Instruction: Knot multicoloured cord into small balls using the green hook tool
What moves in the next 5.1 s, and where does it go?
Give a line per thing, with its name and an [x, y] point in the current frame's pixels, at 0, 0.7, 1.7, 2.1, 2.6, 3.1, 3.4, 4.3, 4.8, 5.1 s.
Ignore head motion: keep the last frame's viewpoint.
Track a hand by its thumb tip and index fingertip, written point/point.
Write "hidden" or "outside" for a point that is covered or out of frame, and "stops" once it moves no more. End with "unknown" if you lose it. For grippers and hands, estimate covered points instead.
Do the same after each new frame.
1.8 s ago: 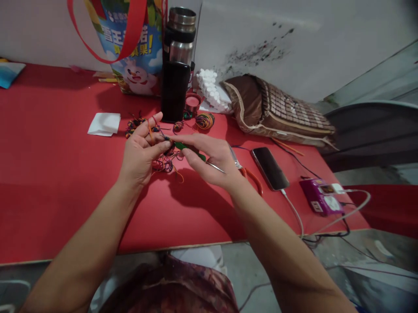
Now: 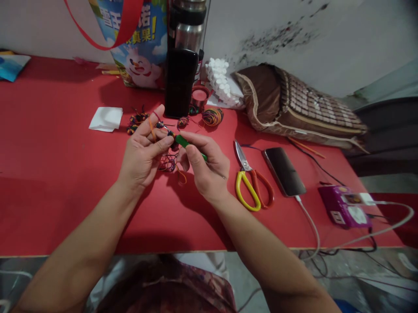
green-handled hook tool: [189, 147] [192, 142] [192, 144] [192, 144] [193, 143] [191, 145] [191, 145] [192, 148] [193, 151] [198, 150]
multicoloured cord with knotted end: [170, 138] [170, 139] [166, 138] [164, 137] [162, 135] [161, 135] [160, 135] [153, 139] [152, 146] [158, 151]
left hand: [178, 137]/[167, 111] [178, 139]/[164, 112] [171, 136]/[154, 104] [168, 133]/[152, 103] [167, 133]/[148, 101] [166, 132]/[148, 100] [165, 132]/[148, 101] [157, 135]/[156, 107] [153, 145]/[169, 120] [161, 149]/[176, 122]
right hand: [186, 145]/[179, 134] [196, 134]/[184, 134] [193, 137]/[186, 134] [195, 137]/[187, 134] [194, 138]/[187, 133] [189, 141]/[184, 135] [187, 141]/[182, 136] [186, 143]/[181, 141] [185, 147]/[182, 146] [196, 143]/[190, 146]

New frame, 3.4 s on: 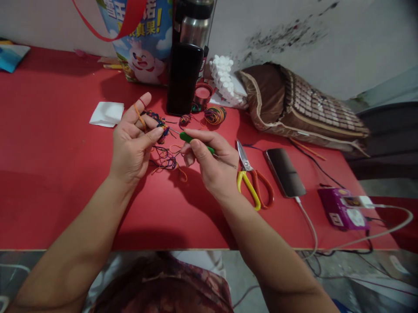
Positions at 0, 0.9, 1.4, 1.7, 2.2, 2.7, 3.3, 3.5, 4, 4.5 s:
green-handled hook tool: [194, 143] [196, 146] [197, 148] [202, 148] [199, 139] [192, 147] [195, 147] [196, 147] [200, 150] [203, 146]
multicoloured cord with knotted end: [163, 131] [156, 135] [154, 142] [160, 148] [171, 135] [173, 137] [167, 136] [162, 136] [153, 145] [163, 145]
left hand: [169, 128]/[152, 96] [160, 132]/[159, 102] [156, 142]/[172, 116] [163, 146]/[180, 119] [176, 133]/[168, 102] [184, 135]/[171, 105] [171, 135]/[166, 102] [165, 135]/[165, 102] [154, 141]/[172, 123] [169, 144]/[180, 120]
right hand: [191, 138]/[185, 132] [190, 141]/[185, 138] [189, 144]/[185, 143] [200, 140]/[194, 144] [202, 130]/[193, 131] [187, 142]/[180, 136] [191, 143]/[182, 135] [194, 142]/[184, 136] [194, 145]/[185, 142] [206, 137]/[192, 139]

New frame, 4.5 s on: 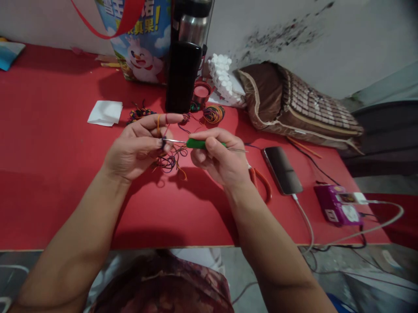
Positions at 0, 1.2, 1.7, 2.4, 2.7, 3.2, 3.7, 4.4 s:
multicoloured cord with knotted end: [163, 143] [174, 137] [177, 136] [152, 135] [149, 137] [149, 138] [172, 137] [179, 138]
left hand: [168, 143]/[179, 119] [180, 137]/[169, 102] [182, 136]/[174, 108] [156, 130]/[167, 106] [152, 129]/[169, 112] [152, 131]/[169, 115] [178, 128]/[175, 106] [185, 136]/[177, 109]
right hand: [205, 136]/[191, 138] [203, 128]/[190, 132] [194, 145]/[184, 130] [196, 140]/[184, 135] [196, 143]/[185, 138] [199, 142]/[188, 137] [208, 130]/[194, 132] [195, 145]/[188, 131]

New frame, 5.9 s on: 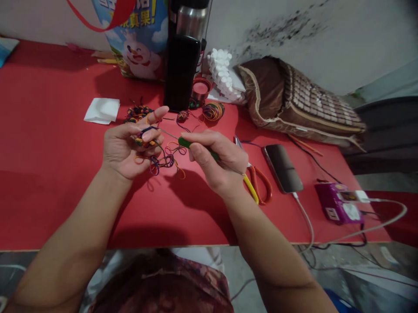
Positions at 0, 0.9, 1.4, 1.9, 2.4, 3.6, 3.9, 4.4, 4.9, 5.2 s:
green-handled hook tool: [196, 149] [199, 148] [198, 138] [195, 146] [195, 150] [201, 138] [208, 151] [216, 138] [204, 141] [210, 139]
multicoloured cord with knotted end: [144, 136] [143, 138] [173, 136] [155, 137] [140, 136] [181, 148] [183, 148] [187, 146] [181, 146] [182, 147]
left hand: [144, 125]/[165, 104] [148, 125]/[165, 108] [173, 135]/[165, 97] [155, 126]/[166, 101] [142, 120]/[166, 103] [188, 142]/[185, 109] [194, 152]/[193, 119] [192, 155]/[195, 118] [191, 157]/[189, 120] [172, 131]/[176, 128]
right hand: [190, 146]/[178, 139] [193, 143]/[183, 138] [198, 133]/[186, 128] [192, 146]/[181, 133] [190, 148]/[178, 139] [202, 128]/[193, 131] [182, 143]/[180, 137] [192, 129]/[191, 129] [181, 141]/[183, 133] [187, 141]/[190, 135]

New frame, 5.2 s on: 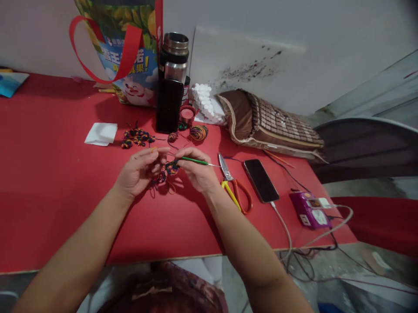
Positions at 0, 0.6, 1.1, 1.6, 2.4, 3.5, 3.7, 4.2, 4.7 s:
green-handled hook tool: [194, 160] [197, 155] [192, 158] [193, 158] [197, 153] [215, 144] [204, 153] [196, 153] [199, 156]
multicoloured cord with knotted end: [171, 167] [178, 160] [175, 164] [176, 164] [191, 161] [207, 142] [188, 156] [181, 157] [179, 159]
left hand: [162, 155]/[166, 151] [137, 128]/[146, 137] [144, 133]/[152, 140] [149, 139]/[155, 142] [144, 136]/[147, 138] [143, 147]/[145, 142] [148, 136]/[150, 134] [158, 141]/[161, 130] [182, 160]/[177, 151]
right hand: [175, 162]/[178, 156] [182, 157]/[184, 152] [177, 160]/[179, 156] [178, 160]/[180, 155] [191, 157]/[194, 155] [210, 143]/[217, 138] [191, 152]/[194, 147] [183, 155]/[185, 151] [185, 155]/[187, 150]

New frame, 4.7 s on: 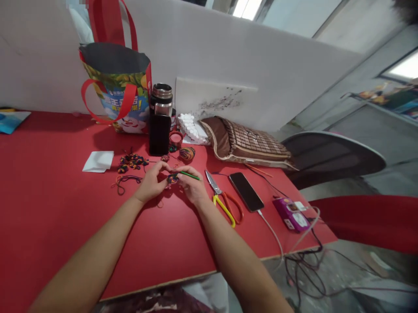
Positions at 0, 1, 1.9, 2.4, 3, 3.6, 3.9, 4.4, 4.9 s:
green-handled hook tool: [189, 175] [189, 180] [188, 155] [203, 148] [184, 165] [183, 165] [175, 174] [183, 163] [180, 173]
multicoloured cord with knotted end: [172, 178] [167, 183] [180, 157] [207, 151] [176, 170] [174, 167] [165, 183] [171, 166] [164, 177]
right hand: [177, 175]/[178, 171] [174, 180]/[176, 174] [180, 156]/[183, 152] [201, 149]/[208, 146] [173, 166]/[176, 162] [173, 165]/[176, 162] [163, 178]/[165, 176] [170, 165]/[173, 161] [164, 174]/[168, 170]

